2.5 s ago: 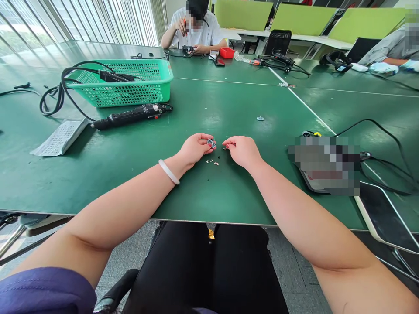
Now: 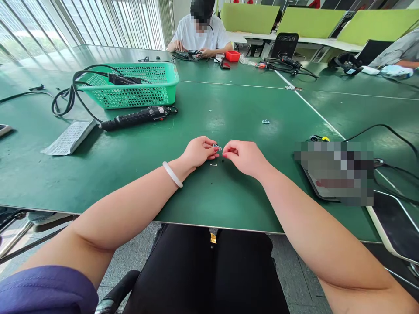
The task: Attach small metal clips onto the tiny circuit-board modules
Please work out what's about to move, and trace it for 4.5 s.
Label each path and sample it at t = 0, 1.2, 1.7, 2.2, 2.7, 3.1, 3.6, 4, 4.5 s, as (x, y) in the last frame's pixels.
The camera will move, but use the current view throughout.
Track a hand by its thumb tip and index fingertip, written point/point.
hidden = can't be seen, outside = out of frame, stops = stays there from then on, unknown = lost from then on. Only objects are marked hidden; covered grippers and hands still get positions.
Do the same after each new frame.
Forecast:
small copper-tipped metal clip: (223, 155) (222, 146) (221, 146) hidden hidden hidden hidden hidden hidden
right hand: (226, 154)/(224, 158) (224, 146)/(221, 149) (221, 146)/(221, 148) (230, 135)/(226, 141) (214, 164)/(213, 166) (224, 158)/(225, 159) (226, 148)/(224, 149) (227, 144)/(227, 146) (229, 152)/(225, 149)

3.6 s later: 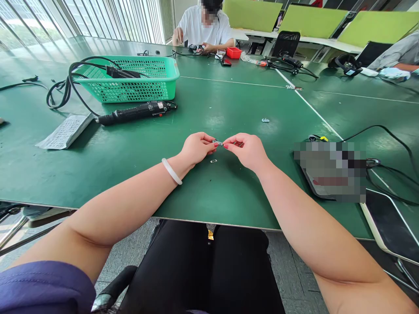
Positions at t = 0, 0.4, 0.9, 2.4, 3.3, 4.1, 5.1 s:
tiny circuit-board module: (218, 143) (218, 145) (217, 144) (219, 152) (222, 146) (212, 145) (216, 142)
left hand: (220, 145)/(215, 143) (222, 147)/(217, 143) (220, 147)/(216, 143) (219, 149)/(219, 149) (217, 146)/(223, 146) (211, 148)/(211, 142) (214, 143)/(212, 141)
right hand: (225, 145)/(223, 147) (226, 142)/(226, 143) (227, 149)/(224, 147) (226, 149)/(222, 154) (224, 150)/(220, 150) (223, 158)/(222, 160) (217, 148)/(215, 153)

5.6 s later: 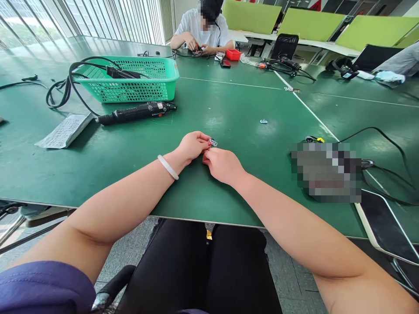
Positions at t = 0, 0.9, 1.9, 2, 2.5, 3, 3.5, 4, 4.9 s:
tiny circuit-board module: (213, 143) (218, 155) (218, 153) (218, 154) (219, 154) (217, 151) (218, 148) (217, 151) (218, 147)
small copper-tipped metal clip: (204, 162) (220, 152) (218, 150) (218, 149) hidden hidden hidden hidden hidden
left hand: (212, 145)/(210, 141) (218, 157)/(221, 154) (217, 156)/(220, 153) (217, 156)/(220, 153) (217, 156)/(218, 153) (214, 154)/(216, 148) (217, 149)/(219, 144) (216, 147)/(218, 146) (217, 148)/(215, 144)
right hand: (207, 160)/(206, 164) (226, 148)/(219, 156) (222, 151)/(220, 154) (222, 151)/(220, 154) (224, 146)/(223, 149) (229, 144)/(230, 141) (220, 153)/(218, 149) (218, 154)/(215, 152) (227, 151)/(222, 147)

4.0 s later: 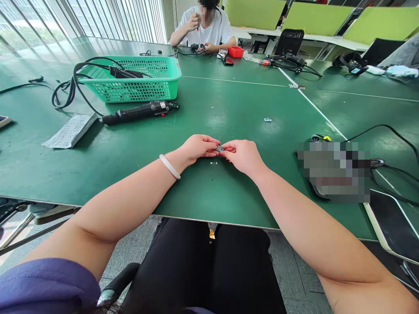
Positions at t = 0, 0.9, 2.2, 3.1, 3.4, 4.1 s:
right hand: (221, 152)/(218, 150) (230, 150)/(225, 146) (222, 143)/(226, 145) (226, 145)/(227, 144) (225, 147)/(227, 146) (224, 148)/(222, 145)

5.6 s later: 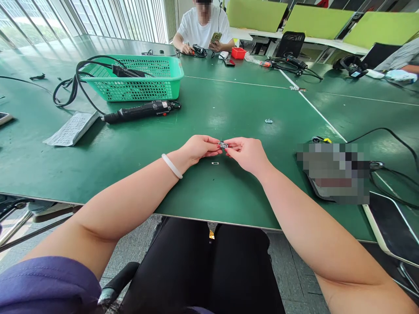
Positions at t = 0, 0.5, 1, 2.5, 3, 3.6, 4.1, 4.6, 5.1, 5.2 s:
rectangular metal clip: (215, 163) (215, 163) (217, 165) (220, 153) hidden hidden hidden hidden hidden hidden
left hand: (220, 148)/(221, 145) (222, 149)/(218, 150) (214, 165)/(213, 166) (217, 152)/(216, 153) (217, 153)/(216, 147) (219, 152)/(216, 150) (219, 152)/(216, 150) (225, 146)/(225, 140) (220, 150)/(226, 148) (216, 149)/(223, 146)
right hand: (227, 150)/(222, 144) (227, 152)/(222, 147) (229, 153)/(226, 151) (224, 158)/(222, 156) (224, 157)/(222, 155) (224, 153)/(221, 150) (225, 153)/(221, 150) (224, 150)/(223, 148) (217, 151)/(222, 152) (217, 151)/(221, 150)

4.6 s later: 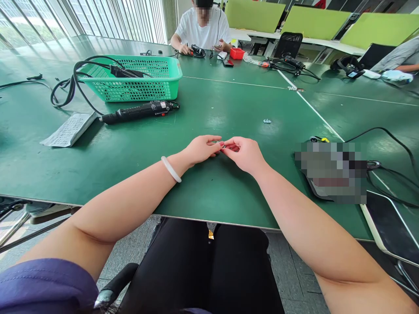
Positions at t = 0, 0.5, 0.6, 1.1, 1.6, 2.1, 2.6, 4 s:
tiny circuit-board module: (218, 144) (214, 145) (214, 146) (169, 149) (123, 153) (125, 155) (126, 156) (219, 146)
left hand: (223, 146)/(223, 140) (218, 150)/(225, 148) (215, 149)/(222, 146) (131, 150)/(141, 146) (125, 155)/(123, 149) (125, 157)/(126, 153) (128, 147)/(129, 143) (223, 154)/(228, 145)

